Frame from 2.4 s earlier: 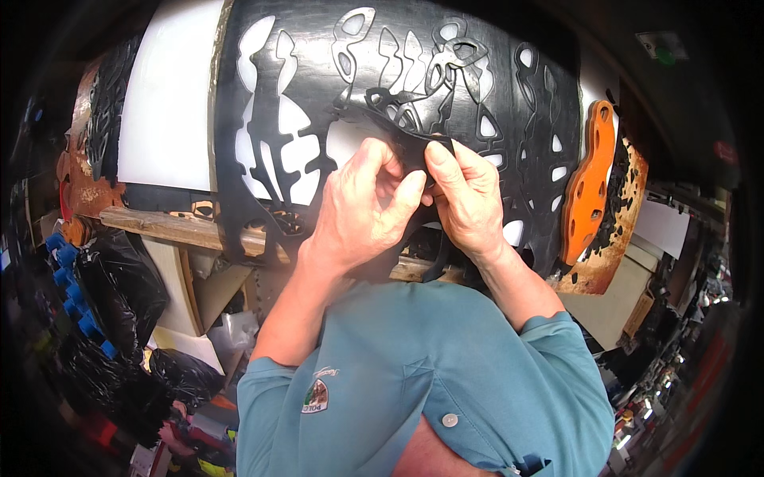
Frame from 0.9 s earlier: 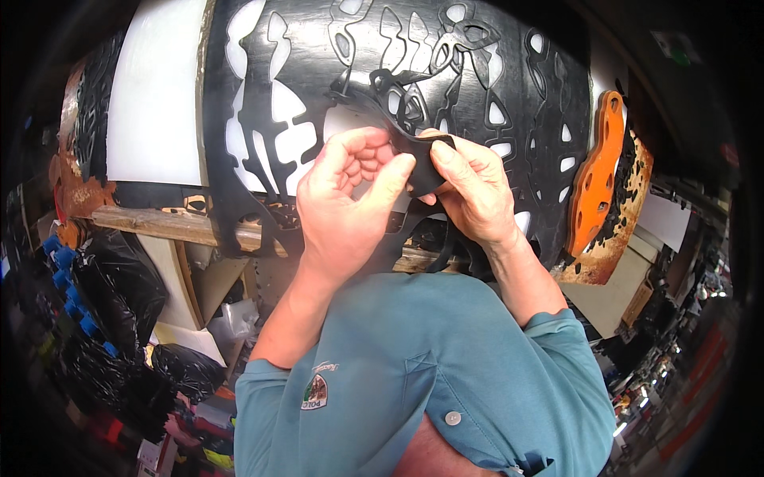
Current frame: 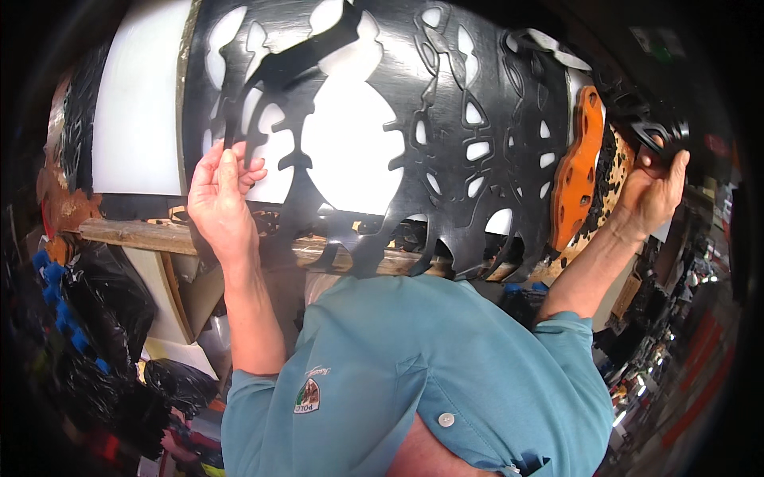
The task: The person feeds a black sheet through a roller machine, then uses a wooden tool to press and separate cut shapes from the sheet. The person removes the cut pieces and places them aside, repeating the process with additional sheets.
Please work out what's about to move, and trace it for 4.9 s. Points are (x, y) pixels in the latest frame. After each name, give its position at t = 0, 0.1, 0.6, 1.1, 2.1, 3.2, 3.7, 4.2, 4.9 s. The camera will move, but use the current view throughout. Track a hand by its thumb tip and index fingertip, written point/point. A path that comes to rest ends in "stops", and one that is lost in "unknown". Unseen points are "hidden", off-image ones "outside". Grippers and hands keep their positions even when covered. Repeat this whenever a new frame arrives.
large black sheet: (400, 113) (400, 113) (400, 113) (400, 113) (400, 113) (400, 113) (448, 138) (431, 128) (398, 119)
bunch of black cut-out pieces: (633, 107) (625, 118) (497, 153) (494, 151) (513, 108) (663, 168) (533, 150) (546, 126) (591, 156)
left hand: (229, 154)/(225, 137) (238, 168)/(219, 143) (393, 210)/(395, 204) (439, 196)/(438, 209) (530, 181)/(510, 155) (395, 151)/(394, 145) (511, 188)/(504, 191) (503, 180)/(492, 171) (580, 200)/(562, 182)
right hand: (680, 151)/(668, 135) (642, 149)/(632, 137) (453, 230)/(463, 192) (450, 223)/(466, 184) (558, 165)/(529, 174) (641, 186)/(650, 177) (527, 206)/(538, 187) (562, 186)/(559, 181) (601, 181)/(581, 165)

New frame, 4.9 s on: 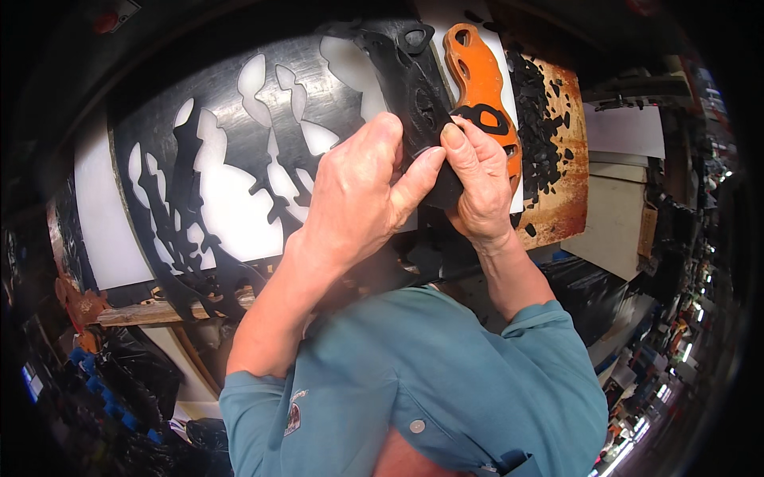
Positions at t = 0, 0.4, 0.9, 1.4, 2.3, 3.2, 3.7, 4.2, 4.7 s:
bunch of black cut-out pieces: (418, 107) (412, 111) (408, 120) (429, 124) (283, 159) (235, 272) (195, 248) hidden (56, 265)
left hand: (437, 163)/(393, 157) (410, 153)/(389, 152) (403, 158)/(389, 172) (288, 156)/(291, 163) (276, 248)/(297, 218) (235, 347)/(242, 319) (190, 284)/(202, 269) unknown
right hand: (446, 127)/(414, 124) (424, 146)/(411, 131) (421, 148)/(408, 130) (482, 132)/(464, 121) (314, 251)/(294, 233) (344, 179)/(338, 174) (362, 167)/(357, 165) (390, 141)/(388, 139) (389, 138)/(390, 135)

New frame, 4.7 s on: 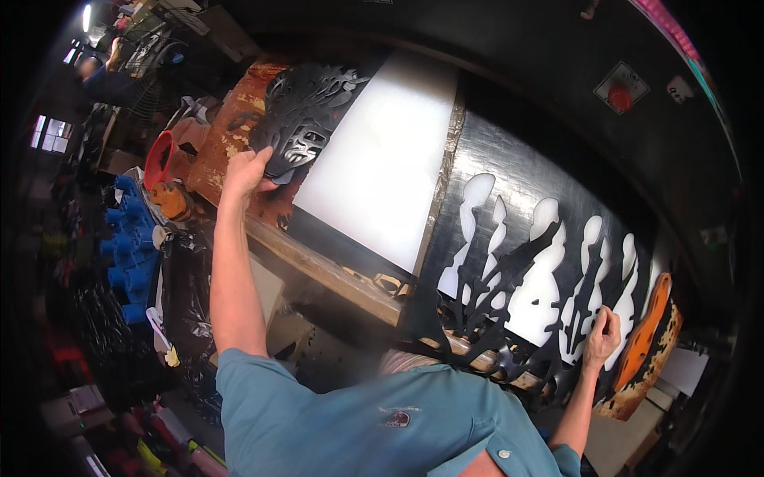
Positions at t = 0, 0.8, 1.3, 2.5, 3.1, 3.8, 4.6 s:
orange wooden cutting die: (645, 332) (645, 332) (648, 314) (646, 306) (684, 357) (653, 343) (600, 274)
large black sheet: (543, 238) (543, 238) (573, 272) (518, 259) (567, 282) (550, 279) (535, 262)
bunch of black cut-out pieces: (298, 129) (323, 109) hidden hidden (313, 128) stops
left hand: (269, 151)/(269, 162) (290, 132)/(268, 118) (570, 231)/(581, 198) (540, 178)/(540, 151) (567, 287)/(579, 259) (540, 286)/(554, 263) (496, 243)/(505, 210)
right hand: (603, 312)/(602, 309) (594, 311)/(594, 307) (622, 330)/(648, 326) (617, 326)/(634, 317) (675, 409)/(682, 352) (663, 362)/(656, 340) (559, 330)/(608, 288)

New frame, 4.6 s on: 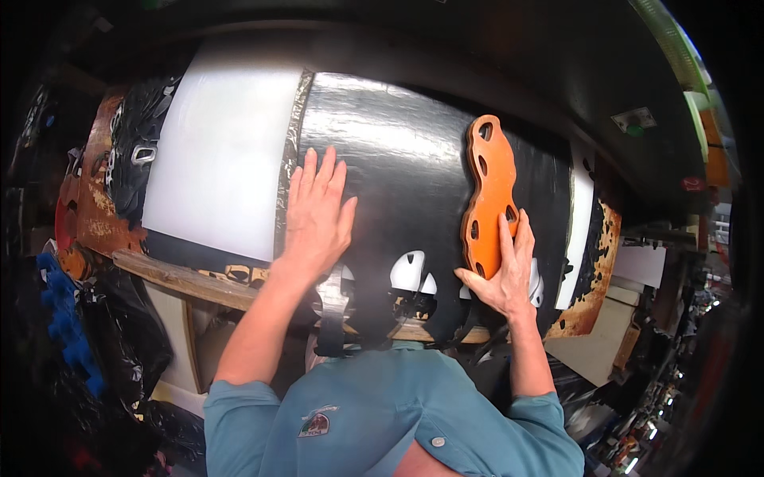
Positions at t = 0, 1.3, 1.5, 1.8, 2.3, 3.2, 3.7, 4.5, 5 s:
orange wooden cutting die: (491, 197) (384, 161) (386, 153) (377, 153) (388, 166) (390, 176) hidden hidden (390, 242)
large black sheet: (412, 203) (415, 214) (415, 214) (415, 214) (415, 214) (415, 214) (423, 235) (417, 239) (403, 264)
sliding table with white cutting board: (376, 191) (376, 191) (376, 191) (376, 191) (376, 191) (376, 191) (397, 212) (387, 211) (375, 229)
left hand: (345, 198)/(342, 160) (313, 172)/(316, 138) (308, 173)/(314, 140) (318, 162)/(315, 127) (320, 157)/(321, 122) (338, 283)/(336, 282) (347, 262)/(337, 270) (356, 266)/(348, 271) (351, 322)/(341, 324)
right hand: (460, 270)/(504, 211) (401, 243)/(404, 170) (418, 232)/(405, 173) (406, 231)/(394, 168) (440, 228)/(455, 190) (424, 247)/(454, 218) (608, 237)/(604, 238) (487, 276)/(492, 283) (472, 309)/(474, 312)

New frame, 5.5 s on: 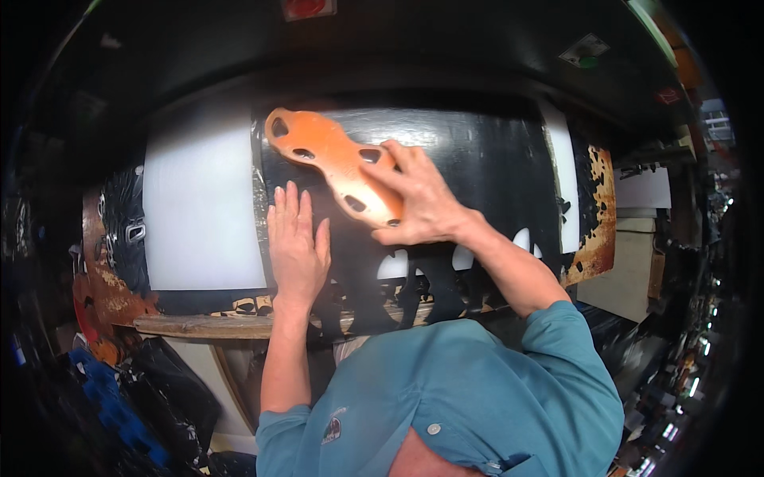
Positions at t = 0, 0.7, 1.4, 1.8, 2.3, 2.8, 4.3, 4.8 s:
orange wooden cutting die: (338, 165) (427, 156) (406, 179) (404, 179) (409, 187) (422, 194) (422, 194) (336, 208)
large black sheet: (406, 203) (406, 203) (406, 203) (406, 203) (406, 203) (400, 231) (396, 244) (352, 235)
sliding table with white cutting board: (370, 203) (370, 203) (370, 203) (370, 203) (370, 203) (369, 214) (375, 228) (340, 229)
left hand: (320, 225)/(304, 194) (353, 238)/(334, 231) (308, 215)/(292, 190) (351, 197)/(342, 166) (328, 245)/(332, 226) (386, 293)/(382, 301) (377, 289)/(371, 292) (286, 238)/(287, 228)
right hand: (383, 232)/(368, 166) (460, 235)/(446, 164) (449, 241)/(435, 189) (450, 240)/(438, 190) (460, 246)/(485, 196) (502, 214)/(508, 198) (499, 268)/(500, 266) (358, 251)/(366, 202)

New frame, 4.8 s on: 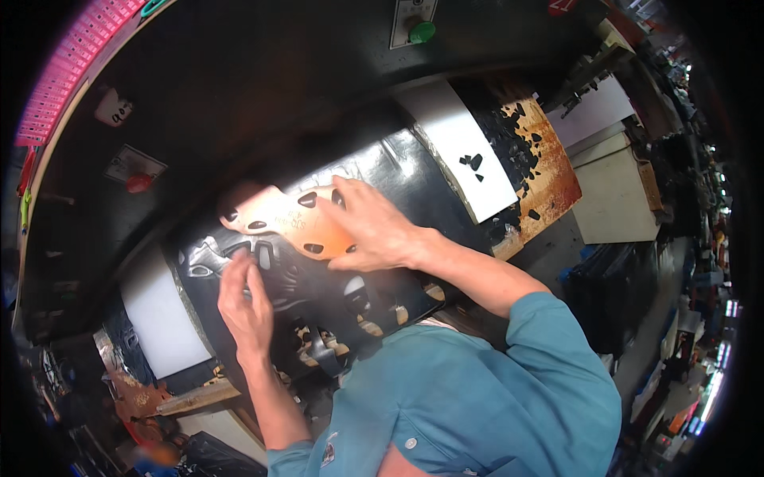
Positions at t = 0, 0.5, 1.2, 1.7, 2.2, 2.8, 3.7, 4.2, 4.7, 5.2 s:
orange wooden cutting die: (292, 218) (289, 209) (461, 125) (510, 110) (402, 132) stops
black perforated cut-out piece: hidden hidden (306, 173) (306, 173) (306, 173) (320, 175) (293, 186) (350, 49) (256, 278) (248, 275)
black perforated cut-out piece: (245, 265) (245, 265) (245, 265) (245, 265) (245, 265) (245, 265) (245, 265) (245, 265) (245, 265) (245, 281)
left hand: (250, 269)/(249, 259) (265, 246)/(228, 219) (246, 283)/(228, 265) (274, 313)/(255, 291) (276, 276)/(256, 255) (355, 235)/(329, 218) (272, 240)/(298, 247) (297, 299)/(301, 287) (291, 334)/(304, 316) (298, 314)/(302, 289)
right hand: (334, 257)/(321, 198) (341, 255)/(310, 200) (480, 169)/(481, 123) (529, 128)/(519, 98) (384, 151)/(389, 104) (388, 176)/(381, 136) (384, 179)/(375, 155) (437, 32)/(433, 16) (338, 297)/(304, 284) (329, 289)/(295, 274)

